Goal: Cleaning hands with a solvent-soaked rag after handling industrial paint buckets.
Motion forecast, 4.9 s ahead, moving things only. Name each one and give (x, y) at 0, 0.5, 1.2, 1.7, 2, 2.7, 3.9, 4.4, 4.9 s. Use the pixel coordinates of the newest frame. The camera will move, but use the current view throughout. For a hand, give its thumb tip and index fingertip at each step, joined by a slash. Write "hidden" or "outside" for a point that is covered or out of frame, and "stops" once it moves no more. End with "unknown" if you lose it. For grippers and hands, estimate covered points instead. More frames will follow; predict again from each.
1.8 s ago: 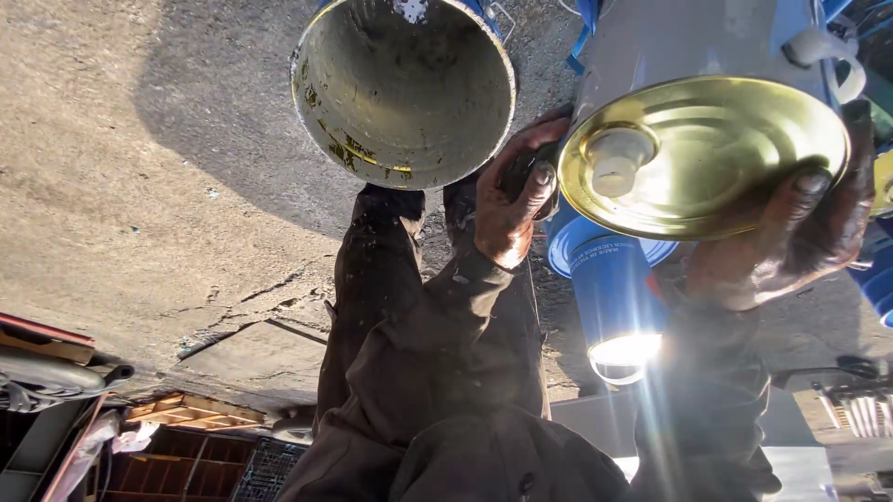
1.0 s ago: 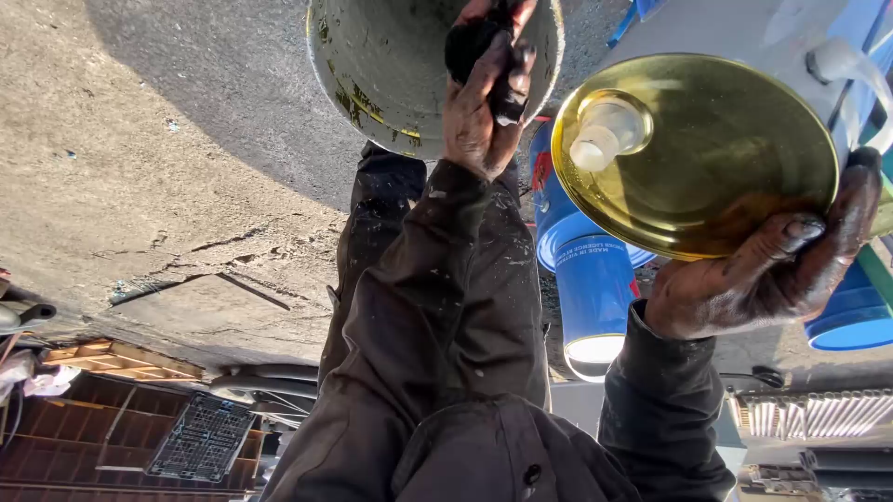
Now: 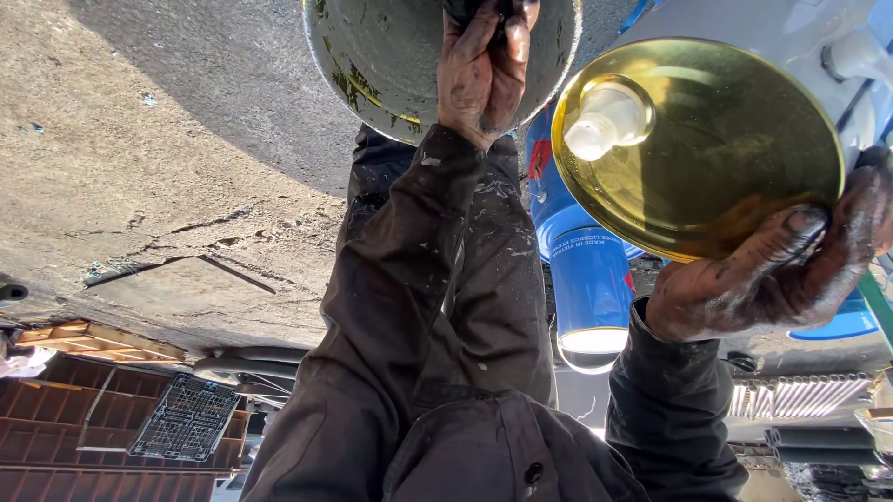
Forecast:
white solvent can with gold lid and spout: (739, 105) (715, 91) (661, 81) (650, 85) (623, 68) (581, 70) (585, 65) (583, 64) (577, 64)
black rag: (481, 14) (488, 42) (496, 33) (507, 40) (455, 49) (425, 54) (481, 26) (471, 19) (470, 31)
left hand: (489, 18)/outside (450, 35)/outside (468, 18)/outside (486, 64)/outside (450, 97)/(424, 29) (387, 37)/(400, 3) (456, 5)/(479, 3) (439, 15)/outside (438, 11)/(462, 9)
right hand: (796, 225)/(857, 179) (765, 202)/(814, 159) (646, 183)/(663, 156) (664, 170)/(709, 142) (606, 178)/(656, 124) (590, 175)/(620, 115) (571, 175)/(610, 169) (567, 183)/(610, 183) (558, 179)/(598, 187)

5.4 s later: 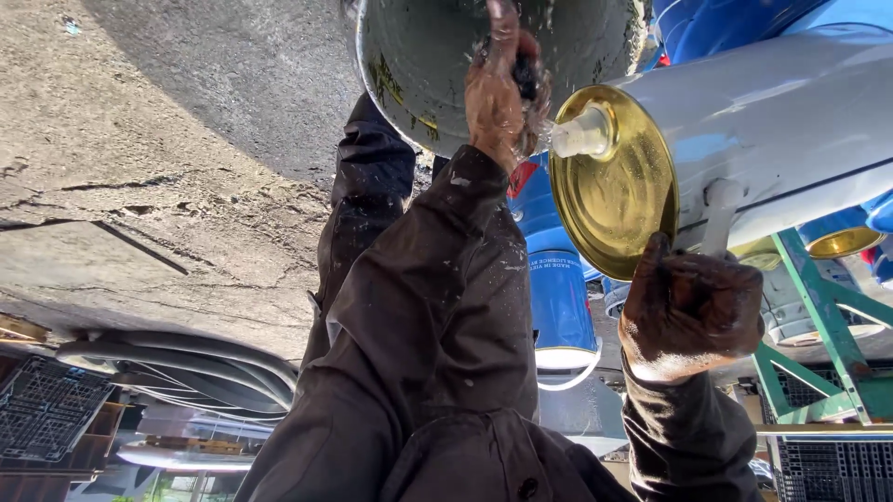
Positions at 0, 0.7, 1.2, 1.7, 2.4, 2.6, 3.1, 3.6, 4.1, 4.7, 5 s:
white solvent can with gold lid and spout: (719, 146) (764, 161) outside outside hidden hidden hidden hidden hidden hidden hidden
black rag: (519, 77) (575, 80) (618, 119) (505, 82) (572, 137) (596, 130) (595, 134) (563, 63) (611, 78) (639, 99) (644, 104)
left hand: (502, 32)/(528, 51) (591, 78)/(583, 59) (604, 104)/(618, 64) (485, 31)/(514, 49) (602, 169)/(598, 113) (617, 130)/(619, 84) (601, 154)/(612, 100) (578, 95)/(564, 66) (619, 16)/(617, 28) outside outside
right hand: (648, 248)/(685, 266) (746, 279)/(800, 305) unknown

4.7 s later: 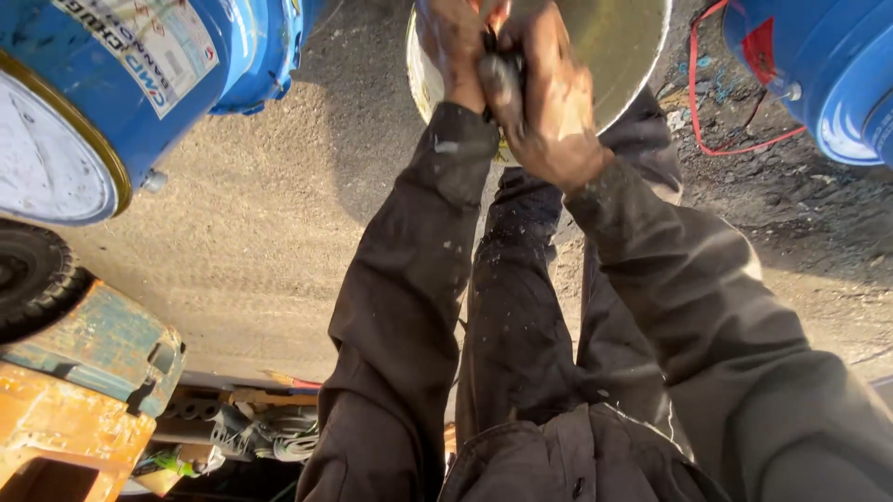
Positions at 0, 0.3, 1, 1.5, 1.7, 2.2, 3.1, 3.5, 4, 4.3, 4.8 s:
black rag: (505, 63) (525, 52) (571, 28) (549, 21) (531, 9) (529, 7) (502, 100) (509, 65) (488, 57) (525, 34) (499, 83)
left hand: (440, 14)/outside (451, 7)/outside outside (417, 11)/outside outside (392, 87)/outside (468, 24)/outside outside (480, 37)/(468, 17) (498, 54)/outside (512, 46)/outside
right hand: (502, 49)/(513, 20) outside (553, 20)/(566, 0) outside outside outside (504, 56)/(507, 53) (503, 38)/(516, 4) (481, 31)/(484, 12) (538, 30)/(537, 6) (494, 63)/(496, 13)

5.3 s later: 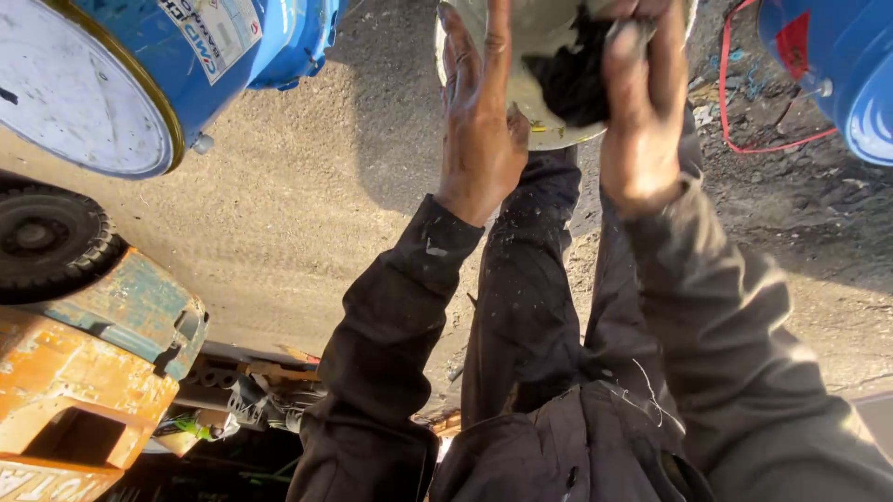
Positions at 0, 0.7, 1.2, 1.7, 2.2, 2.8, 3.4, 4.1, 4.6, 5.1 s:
black rag: (579, 77) (438, 243) hidden hidden hidden hidden hidden hidden hidden hidden
left hand: (510, 88)/(504, 16) (385, 185)/(90, 173) unknown
right hand: (600, 47)/(606, 14) (471, 213)/(405, 147) unknown

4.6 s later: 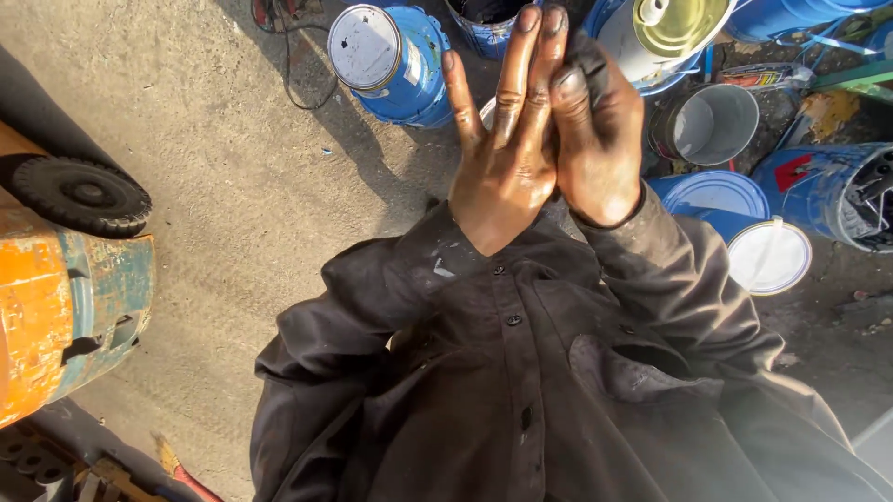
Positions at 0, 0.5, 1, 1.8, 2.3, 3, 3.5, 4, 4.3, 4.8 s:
black rag: (586, 72) (659, 56) (521, 159) (523, 214) (593, 210) (609, 160) (645, 152) (616, 156) (599, 146) (588, 124)
left hand: (551, 110)/(564, 49) (520, 203)/(547, 195) (531, 247)/(539, 250) (523, 246)/(513, 205) (526, 232)/(519, 249) (539, 240)/(518, 240) (537, 236)/(520, 241) (551, 248)/(546, 238) (533, 235)/(513, 218) (448, 173)/(516, 166)
right hand: (563, 72)/(541, 53) (628, 152)/(584, 122) (536, 194)/(516, 158) (501, 276)/(513, 243) (591, 257)/(585, 218) (624, 164)/(631, 143) (671, 146)/(656, 122) (652, 100)/(614, 132) (615, 127)/(609, 102) (637, 85)/(586, 82)

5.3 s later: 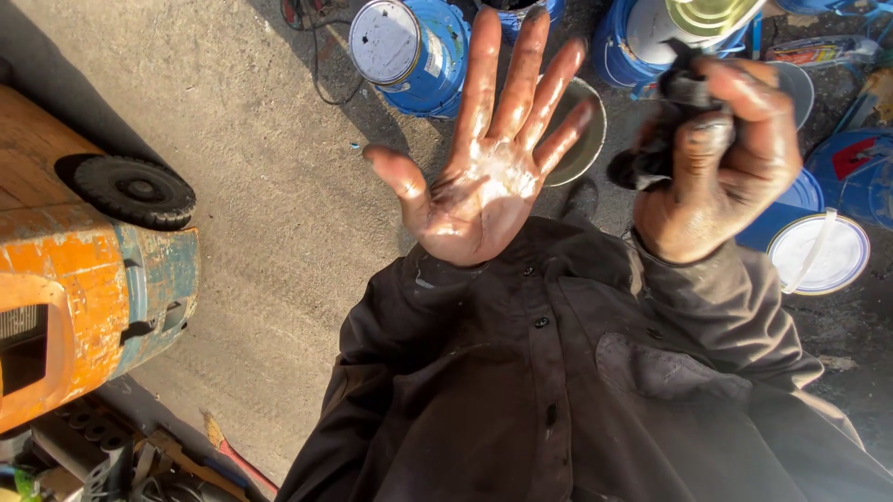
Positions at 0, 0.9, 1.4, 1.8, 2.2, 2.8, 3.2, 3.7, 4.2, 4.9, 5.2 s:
black rag: (670, 123) (621, 148) (667, 22) (633, 54) (550, 181) (538, 193) (578, 144) (642, 63) (756, 126) (784, 51) (758, 155)
left hand: (365, 156)/(492, 18) (357, 146)/outside (393, 159)/(519, 10) (382, 126)/outside (398, 137)/(500, 20) (404, 79)/outside (452, 13)/outside (477, 27)/outside outside (452, 144)/outside (406, 32)/outside
right hand: (685, 120)/(684, 79) (589, 151)/(617, 120) outside (614, 54)/(644, 39) (533, 169)/(525, 153) (539, 163)/(540, 153) (554, 169)/(553, 155) (665, 85)/(689, 81) (792, 121)/(789, 113) outside (845, 137)/(829, 119)

